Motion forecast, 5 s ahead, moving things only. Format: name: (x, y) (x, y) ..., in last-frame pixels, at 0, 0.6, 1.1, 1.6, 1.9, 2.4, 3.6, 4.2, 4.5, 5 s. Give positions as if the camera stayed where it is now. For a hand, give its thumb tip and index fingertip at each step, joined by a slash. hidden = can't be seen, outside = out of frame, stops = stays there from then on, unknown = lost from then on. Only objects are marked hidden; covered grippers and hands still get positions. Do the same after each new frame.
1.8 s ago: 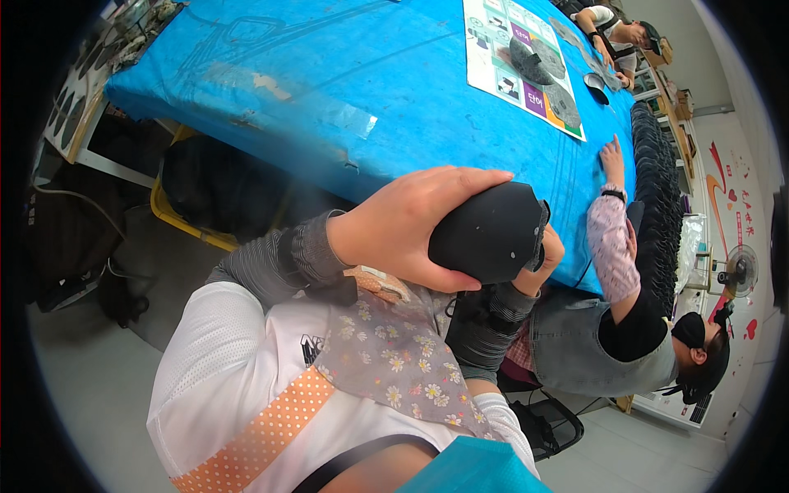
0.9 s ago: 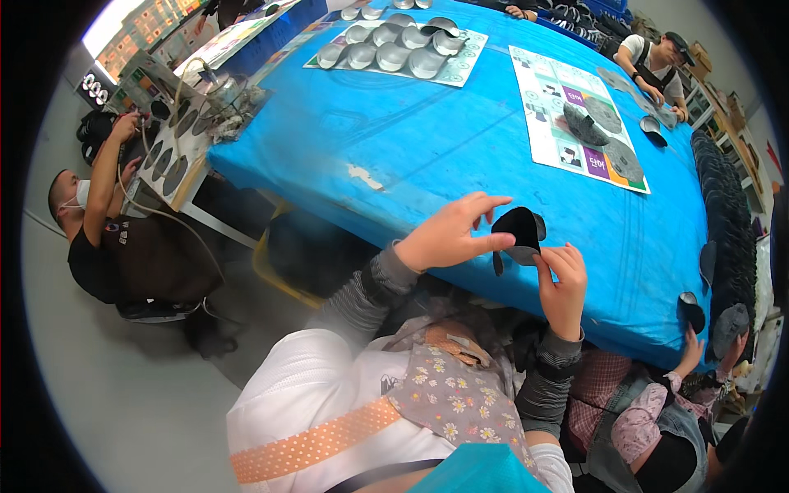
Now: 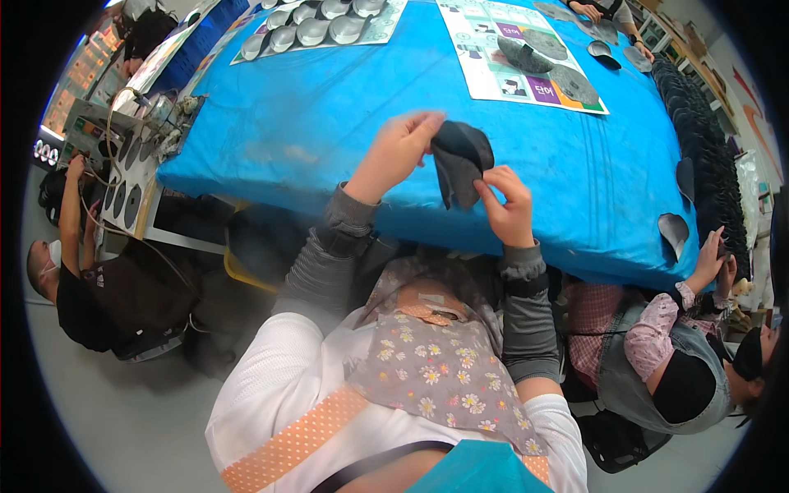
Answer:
black curved shoe piece with gray felt lining: (461, 160) (566, 156) (549, 160) (544, 171) (526, 162) (480, 179) (473, 261) (469, 261) (469, 272) (473, 274)
left hand: (440, 117)/(447, 123) (503, 198)/(499, 180) (504, 192)/(501, 186) (488, 190)/(484, 186) (503, 182)/(501, 137) (442, 176)/(456, 152) (458, 230)/(463, 220) (455, 231)/(469, 217) (448, 243)/(468, 231) (464, 248)/(465, 239)
right hand: (477, 183)/(479, 178) (576, 185)/(565, 167) (556, 186)/(541, 170) (554, 191)/(538, 172) (552, 188)/(532, 163) (577, 198)/(561, 215) (513, 247)/(508, 234) (503, 245)/(499, 234) (508, 253)/(502, 241) (496, 256)/(498, 248)

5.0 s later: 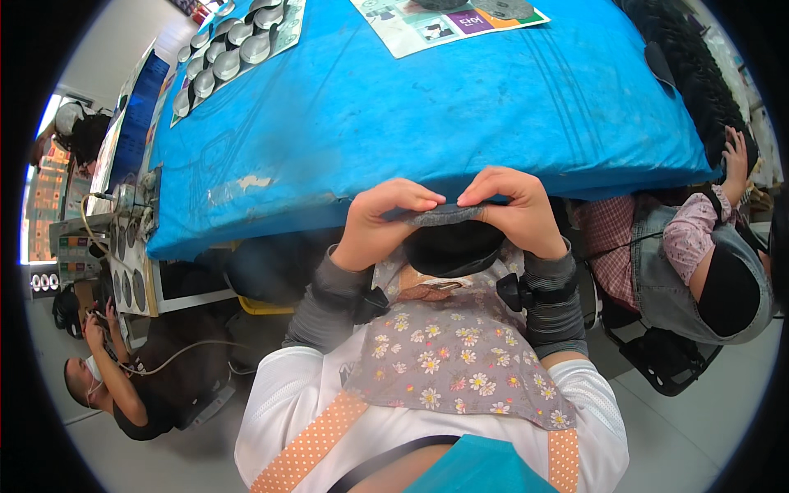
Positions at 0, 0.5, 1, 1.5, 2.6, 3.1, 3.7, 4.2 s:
black curved shoe piece with gray felt lining: (451, 239) (458, 234) (419, 160) (425, 211) (430, 241) (433, 246) (435, 224) (433, 229)
left hand: (432, 215)/(429, 206) (433, 218)/(437, 181) (411, 168)/(369, 127) (387, 187)/(387, 175) (414, 207)/(414, 194) (412, 206)/(418, 198) (417, 197)/(416, 192) (419, 207)/(417, 193)
right hand: (470, 212)/(468, 203) (469, 193)/(467, 191) (451, 172)/(453, 159) (469, 175)/(461, 170) (448, 201)/(442, 191) (446, 205)/(447, 199) (452, 197)/(475, 204) (453, 204)/(480, 210)

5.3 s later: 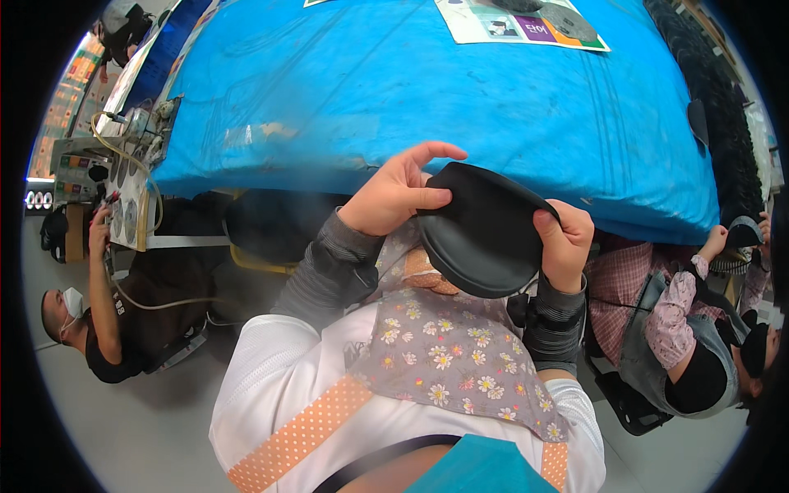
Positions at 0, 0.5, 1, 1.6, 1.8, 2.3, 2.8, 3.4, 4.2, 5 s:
black curved shoe piece with gray felt lining: (485, 229) (487, 195) (508, 134) (506, 137) (505, 132) (506, 148) (473, 203) (470, 213) (453, 238) (279, 213)
left hand: (450, 194)/(457, 154) (451, 160)/(459, 188) (492, 162)/(482, 190) (488, 177)/(485, 191) (482, 166)/(479, 185) (477, 188)/(463, 202) (460, 216)/(460, 234) (447, 234)/(437, 259) (425, 233)/(427, 247) (281, 223)/(298, 234)
right hand: (530, 208)/(539, 223) (525, 199)/(532, 205) (527, 164)/(509, 187) (509, 175)/(486, 201) (508, 167)/(485, 206) (510, 169)/(493, 204) (499, 183)/(499, 161) (489, 188)/(485, 178) (480, 196)/(480, 202) (532, 130)/(529, 137)

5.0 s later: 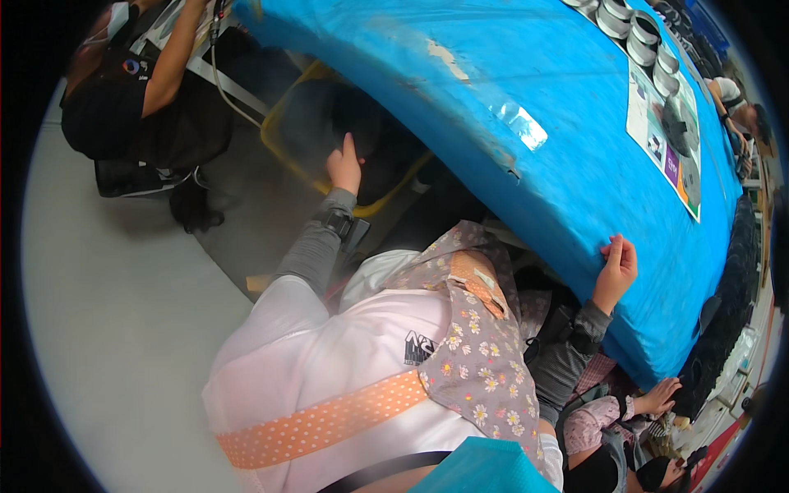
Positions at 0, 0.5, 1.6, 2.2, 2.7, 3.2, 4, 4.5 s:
black curved shoe piece with gray felt lining: (354, 121) (259, 122) hidden hidden hidden hidden hidden hidden
left hand: (349, 131)/(356, 152) (250, 129)/(250, 132) (403, 166)/(398, 136) (403, 122)/(390, 111) (450, 109)/(456, 105) (465, 157)/(470, 159) (598, 89)/(594, 88) (587, 96)/(583, 95)
right hand: (619, 235)/(610, 237) (619, 235)/(612, 238) (617, 232)/(612, 236) (608, 228)/(604, 233) (617, 230)/(612, 235) (615, 241)/(611, 245) (609, 229)/(604, 231) (668, 151)/(665, 149)

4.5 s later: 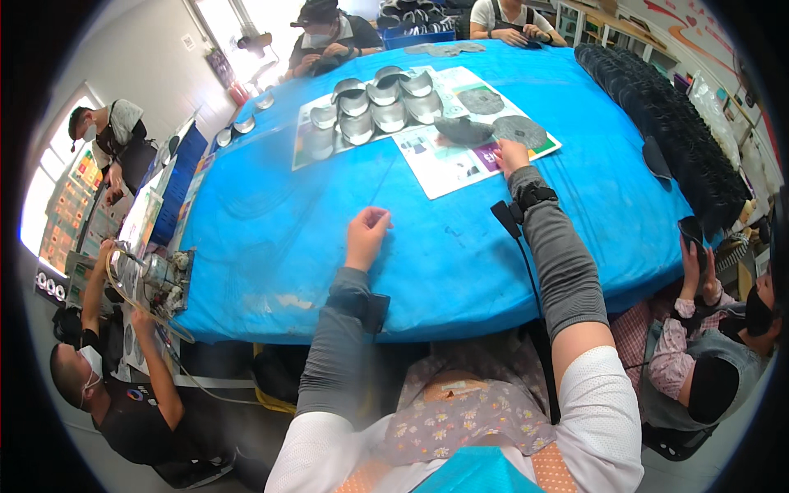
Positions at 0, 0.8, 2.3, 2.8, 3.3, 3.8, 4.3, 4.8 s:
gray oval felt piece: (464, 129) (479, 137) (438, 227) (439, 226) (483, 222) (472, 205) (473, 218) (398, 225)
printed board with colorful train pictures: (471, 136) (471, 136) (471, 136) (471, 136) (471, 136) (496, 133) (526, 126) (526, 126)
board loaded with curved gray shoe pieces: (370, 111) (370, 111) (377, 98) (358, 93) (381, 111) stops
left hand: (388, 211)/(389, 212) (391, 212)/(391, 212) (380, 105)/(382, 109) (358, 103)/(356, 99) (391, 127)/(392, 125) (414, 142)/(412, 141) (465, 154)/(461, 163) (358, 217)/(359, 211)
right hand: (494, 136)/(492, 137) (495, 135)/(487, 134) (468, 201)/(469, 202) (459, 200)/(458, 201) (470, 200)/(468, 200) (475, 181)/(473, 181) (505, 171)/(496, 171) (501, 162)/(500, 161)

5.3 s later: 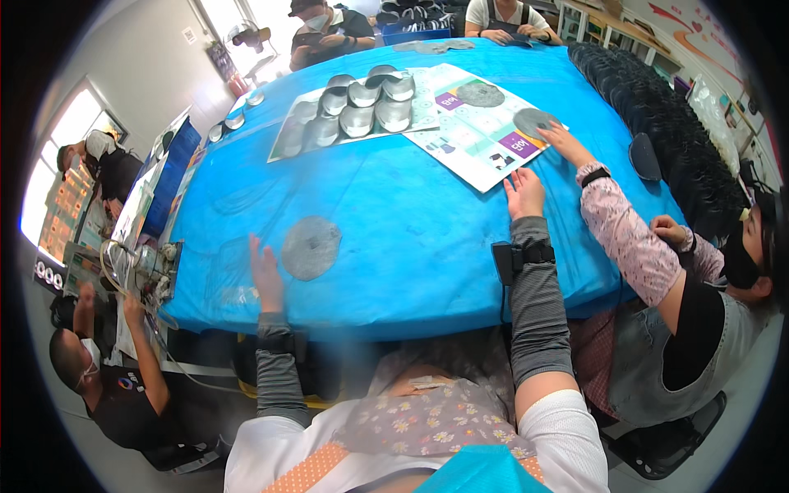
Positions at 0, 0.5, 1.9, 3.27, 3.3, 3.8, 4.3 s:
printed board with colorful train pictures: (483, 126) (478, 121) (580, 78) (313, 217) (311, 222) (388, 157) (348, 190)
gray oval felt piece: hidden hidden hidden (168, 307) (168, 307) (185, 286) (180, 287)
left hand: (265, 247)/(258, 235) (258, 246)/(243, 237) (270, 244)/(261, 233) (315, 329)/(301, 297) (323, 330)/(308, 298) (207, 288)/(199, 285) (215, 292)/(214, 285)
right hand: (520, 164)/(517, 161) (497, 161)/(492, 158) (677, 243)/(681, 215) (459, 304)/(453, 269) (439, 311)/(442, 275) (493, 314)/(502, 286) (479, 319)/(492, 277)

